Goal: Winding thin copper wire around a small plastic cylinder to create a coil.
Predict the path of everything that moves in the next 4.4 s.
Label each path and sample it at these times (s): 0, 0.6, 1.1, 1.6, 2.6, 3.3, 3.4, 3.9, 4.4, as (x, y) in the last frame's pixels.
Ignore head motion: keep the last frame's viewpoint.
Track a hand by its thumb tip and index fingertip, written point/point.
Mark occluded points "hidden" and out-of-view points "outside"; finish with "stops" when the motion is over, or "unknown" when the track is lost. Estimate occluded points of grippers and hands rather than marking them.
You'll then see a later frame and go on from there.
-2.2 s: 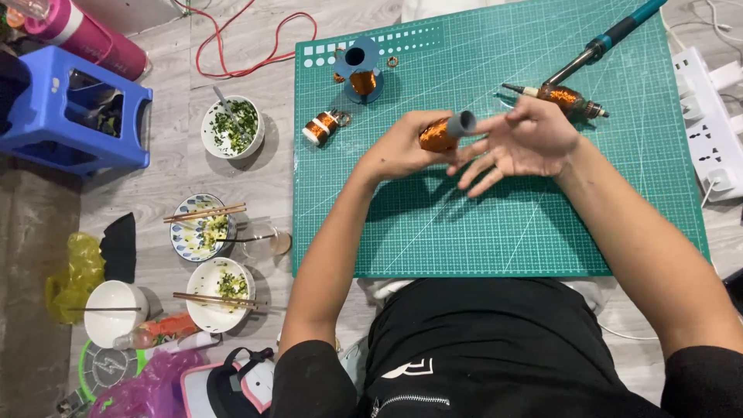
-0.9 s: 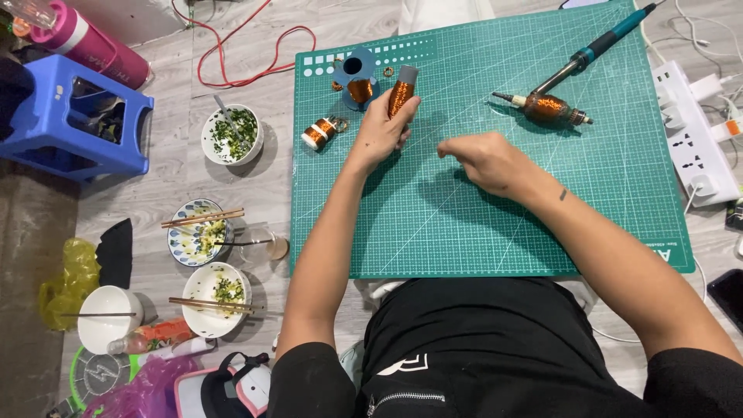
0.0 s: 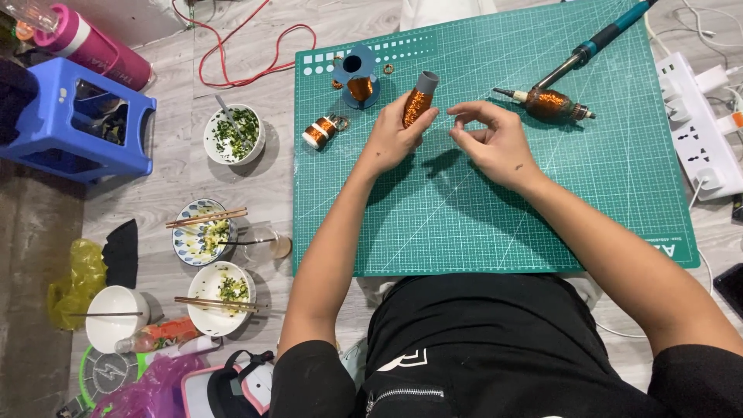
gray plastic tube wound with copper wire: (418, 104) (398, 95) (396, 102) (454, 151) (451, 146) (431, 128) (435, 139) (436, 128) (440, 154)
left hand: (437, 108)/(428, 118) (417, 98)/(408, 111) (410, 111)/(404, 116) (451, 167)/(454, 139) (450, 161)/(447, 132) (432, 145)/(431, 117) (435, 152)/(435, 128) (454, 140)/(455, 104) (438, 171)/(446, 149)
right hand: (456, 133)/(449, 108) (450, 150)/(436, 129) (456, 149)/(445, 151) (486, 119)/(466, 124) (478, 122)/(466, 128) (458, 148)/(452, 152) (462, 144)/(456, 145) (462, 141)/(460, 144) (470, 127)/(456, 126)

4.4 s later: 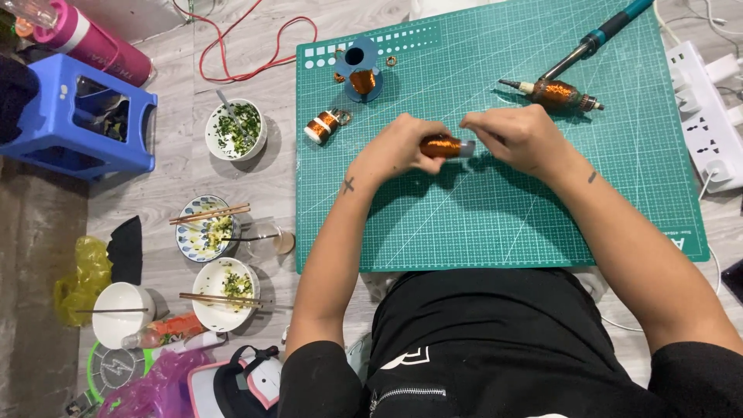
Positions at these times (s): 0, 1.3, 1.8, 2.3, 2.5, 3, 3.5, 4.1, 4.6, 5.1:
gray plastic tube wound with copper wire: (442, 146) (450, 147) (424, 101) (426, 102) (432, 113) (460, 154) (435, 111) (419, 93) (396, 78) (412, 95)
left hand: (441, 164)/(449, 141) (455, 163)/(460, 135) (429, 116)/(439, 88) (437, 111)/(439, 94) (438, 123)/(432, 102) (457, 172)/(457, 140) (447, 122)/(442, 101) (431, 104)/(425, 90) (408, 86)/(403, 79) (420, 101)/(411, 83)
right hand: (473, 118)/(459, 117) (475, 110)/(464, 113) (477, 110)/(465, 99) (461, 139)/(457, 139) (458, 144)/(460, 146) (474, 122)/(470, 125) (461, 120)/(460, 128) (472, 110)/(461, 108) (467, 140)/(451, 132) (465, 129)/(456, 128)

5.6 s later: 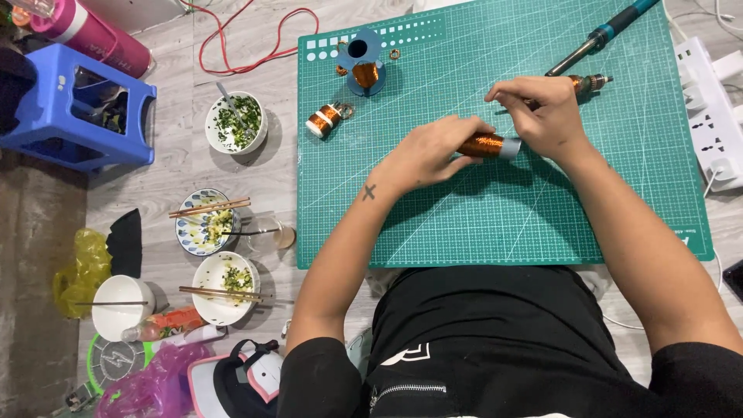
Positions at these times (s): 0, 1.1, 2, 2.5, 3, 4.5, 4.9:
gray plastic tube wound with copper wire: (484, 145) (464, 122) (468, 123) (446, 108) (444, 106) (448, 117) (438, 119)
left hand: (467, 160)/(488, 131) (451, 134)/(460, 100) (479, 133)/(475, 107) (468, 116)/(463, 117) (463, 122)/(462, 119) (467, 133)/(466, 124) (459, 121)/(457, 121)
right hand: (502, 97)/(488, 96) (476, 112)/(472, 112) (483, 112)/(475, 113) (484, 112)/(474, 117) (485, 113)/(481, 110) stops

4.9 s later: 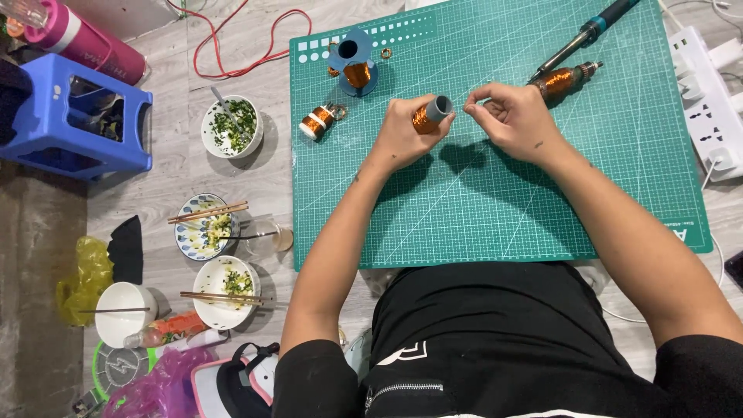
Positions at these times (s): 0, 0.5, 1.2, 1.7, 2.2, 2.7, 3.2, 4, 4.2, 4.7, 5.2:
gray plastic tube wound with copper wire: (427, 117) (424, 116) (420, 115) (423, 111) (422, 106) (417, 100) (421, 107) (426, 117) (424, 133) (440, 155) (438, 137)
left hand: (448, 118)/(446, 119) (448, 116)/(448, 125) (441, 110)/(436, 124) (447, 111)/(438, 126) (448, 111)/(443, 117) (441, 105)/(437, 113) (447, 113)/(440, 119) (428, 129)/(425, 110) (424, 147)/(424, 121) (424, 174)/(429, 146) (444, 153)/(454, 120)
right hand: (474, 106)/(467, 107) (473, 114)/(467, 111) (466, 123)/(458, 123) (459, 122)/(457, 110) (457, 121)/(451, 99) (452, 122)/(450, 91) (451, 125)/(441, 107) (448, 141)/(442, 139) (449, 138)/(439, 130) (451, 134)/(440, 129) (458, 118)/(449, 123)

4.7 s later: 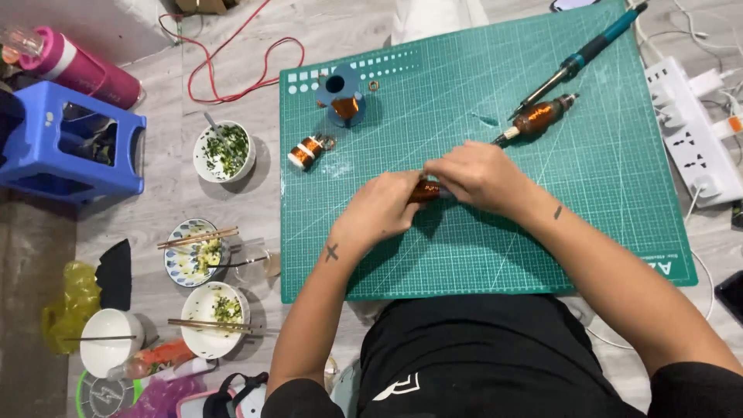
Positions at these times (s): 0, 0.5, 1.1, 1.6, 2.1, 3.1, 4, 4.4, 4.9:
gray plastic tube wound with copper wire: (426, 190) (421, 177) (409, 133) (413, 135) (410, 141) stops
left hand: (411, 209)/(415, 181) (427, 191)/(437, 161) (423, 146)/(408, 125) (430, 149)/(429, 133) (433, 150)/(427, 151) (430, 150)/(422, 151) (429, 151)/(422, 153) (428, 151)/(420, 153) (426, 160)/(422, 155)
right hand: (435, 171)/(425, 166) (441, 157)/(433, 160) (444, 145)/(435, 149) (446, 145)/(441, 149) (443, 152)/(437, 157) (435, 161)/(435, 153) (445, 147)/(436, 145) (440, 154)/(434, 146) (440, 160)/(418, 143)

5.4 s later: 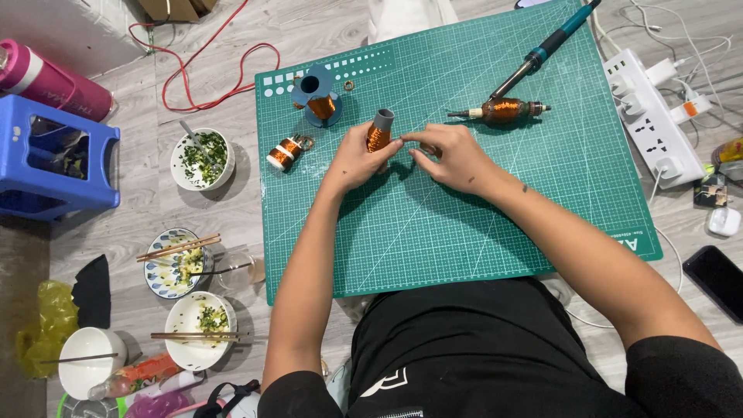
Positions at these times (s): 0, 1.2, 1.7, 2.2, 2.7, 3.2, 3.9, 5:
gray plastic tube wound with copper wire: (378, 135) (406, 140) (416, 160) (421, 151) (416, 131) (415, 129) (410, 126) (312, 119)
left hand: (399, 145)/(392, 147) (398, 157)/(403, 131) (399, 173)/(406, 145) (417, 166)/(430, 137) (420, 149)/(419, 121) (421, 145)/(417, 118) (417, 142)/(412, 117) (327, 140)/(310, 98)
right hand: (415, 150)/(402, 138) (419, 145)/(414, 145) (425, 143)/(422, 140) (437, 136)/(431, 132) (442, 142)/(439, 138) (502, 135)/(514, 103) (512, 125)/(509, 104) (534, 118)/(523, 79)

